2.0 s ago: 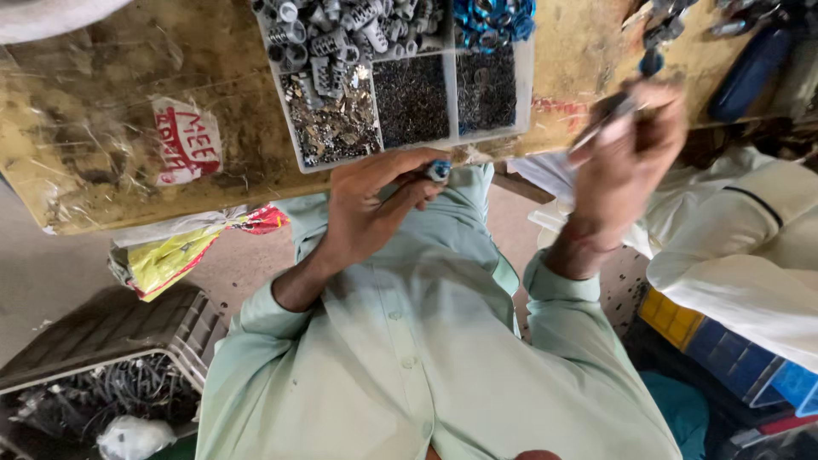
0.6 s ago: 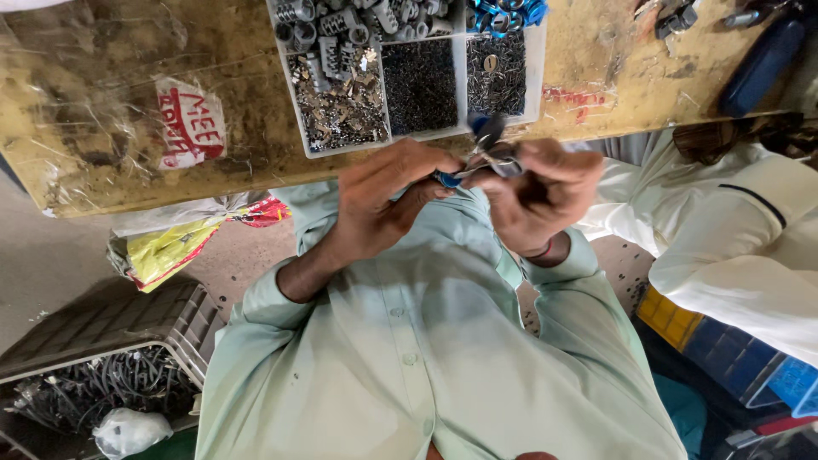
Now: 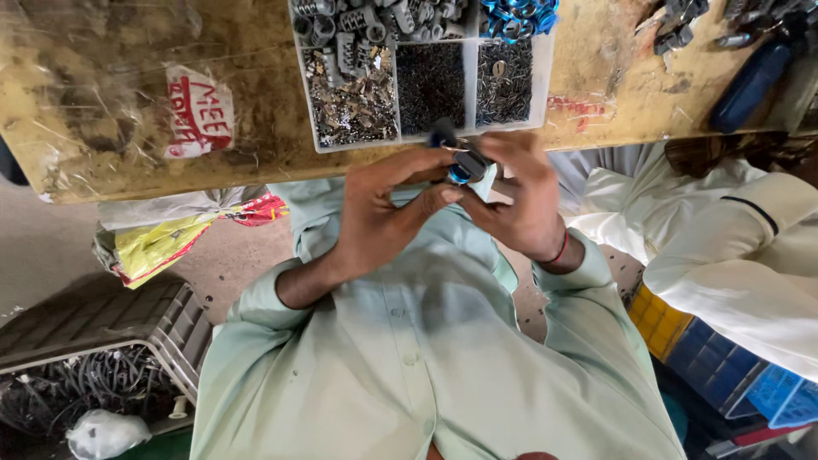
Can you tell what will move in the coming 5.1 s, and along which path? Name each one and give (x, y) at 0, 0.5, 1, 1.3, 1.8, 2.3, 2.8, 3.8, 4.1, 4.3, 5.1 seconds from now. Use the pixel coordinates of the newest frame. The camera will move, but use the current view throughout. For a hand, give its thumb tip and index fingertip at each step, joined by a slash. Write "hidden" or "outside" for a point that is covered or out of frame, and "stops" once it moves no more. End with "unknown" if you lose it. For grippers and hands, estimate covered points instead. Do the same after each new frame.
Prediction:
left hand: (454, 189)/(452, 152) (449, 181)/(439, 150) (413, 197)/(400, 192) (354, 121)/(347, 116) (356, 122)/(344, 128) (352, 131)/(345, 117) (423, 133)/(417, 104) (421, 135)/(423, 120) (415, 129)/(418, 117) (420, 134)/(422, 120) (432, 137)/(433, 127)
right hand: (447, 188)/(466, 146) (446, 175)/(465, 162) (508, 185)/(509, 122) (430, 113)/(439, 97) (446, 107)/(448, 91) (464, 99)/(465, 99) (460, 118)/(455, 122) (449, 122)/(444, 114) (444, 127)/(442, 112) (446, 134)/(442, 132) (447, 139)/(454, 122)

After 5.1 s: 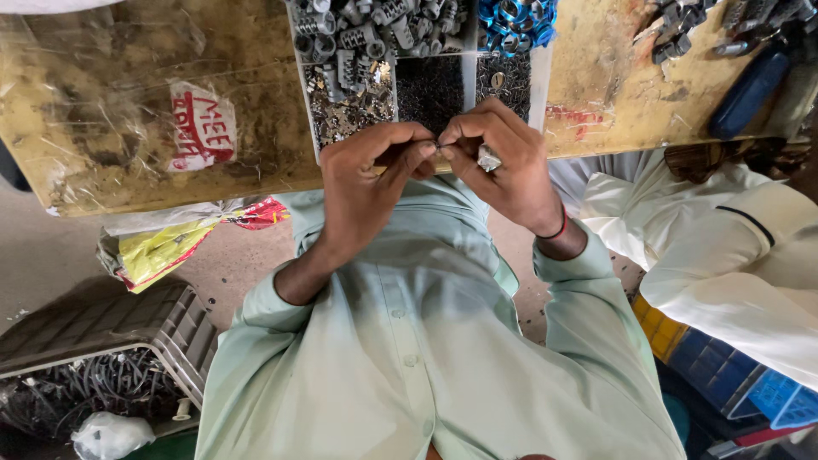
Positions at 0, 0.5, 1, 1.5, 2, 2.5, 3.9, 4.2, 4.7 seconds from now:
tiny metal shutter plate: (437, 146) (441, 156) (441, 159) (433, 147) (425, 150) (442, 158) (442, 193) (441, 173) (447, 170)
left hand: (431, 147)/(432, 137) (434, 162)/(434, 151) (432, 164)/(437, 151) (428, 155)/(430, 140) (420, 149)/(423, 141) (436, 162)/(440, 156) (436, 192)/(442, 183) (432, 175)/(439, 169) (433, 171)/(438, 164)
right hand: (446, 148)/(454, 132) (452, 161)/(449, 117) (453, 159)/(456, 137) (505, 106)/(513, 104) (520, 98)/(523, 96) (455, 171)/(464, 160) (450, 202)/(454, 180) (449, 183)/(457, 175) (457, 176)/(468, 166)

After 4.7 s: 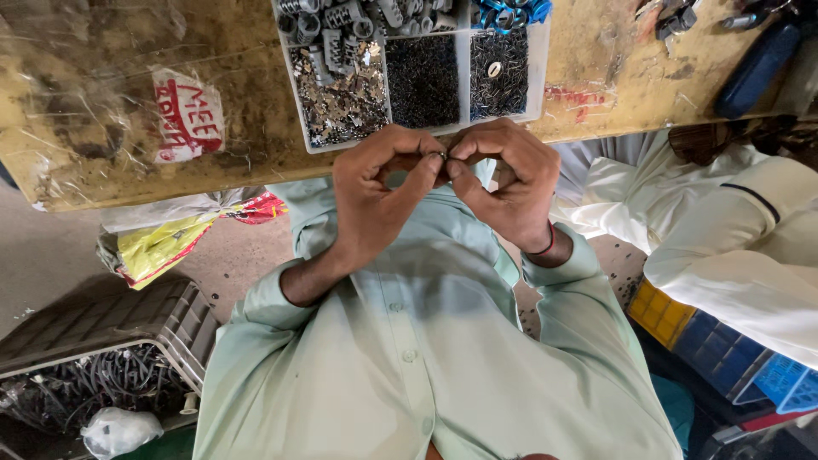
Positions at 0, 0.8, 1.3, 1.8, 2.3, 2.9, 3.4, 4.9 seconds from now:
tiny metal shutter plate: (442, 156) (428, 151) (434, 155) (424, 170) (422, 156) (418, 157) (424, 155) hidden
left hand: (428, 157)/(433, 150) (416, 157)/(421, 150) (422, 159)/(424, 147) (418, 174)/(417, 167) (415, 161)/(415, 155) (409, 162)/(408, 157) (415, 161)/(409, 157) (443, 168)/(455, 155)
right hand: (453, 162)/(464, 151) (438, 162)/(447, 147) (436, 158)/(450, 146) (434, 163)/(440, 131) (433, 45)/(450, 10) (442, 99)/(448, 73) (446, 146)/(433, 134) (519, 147)/(513, 127)

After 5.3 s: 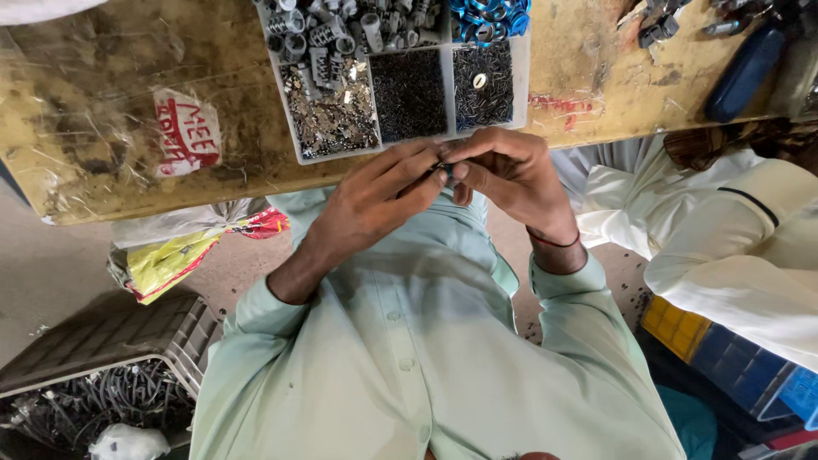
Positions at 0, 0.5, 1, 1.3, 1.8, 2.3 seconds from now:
shiny blue cap: (447, 169) (435, 183) (433, 180) (426, 181) (428, 178) (428, 173)
left hand: (425, 193)/(432, 178) (435, 194)/(437, 167) (431, 192)/(438, 162) (425, 193)/(432, 165) (429, 191)/(434, 161) (425, 180)/(434, 154)
right hand: (456, 171)/(449, 157) (483, 166)/(467, 141) (589, 20)/outside (597, 14)/(593, 1) (611, 41)/(609, 13) (565, 39)/(598, 17)

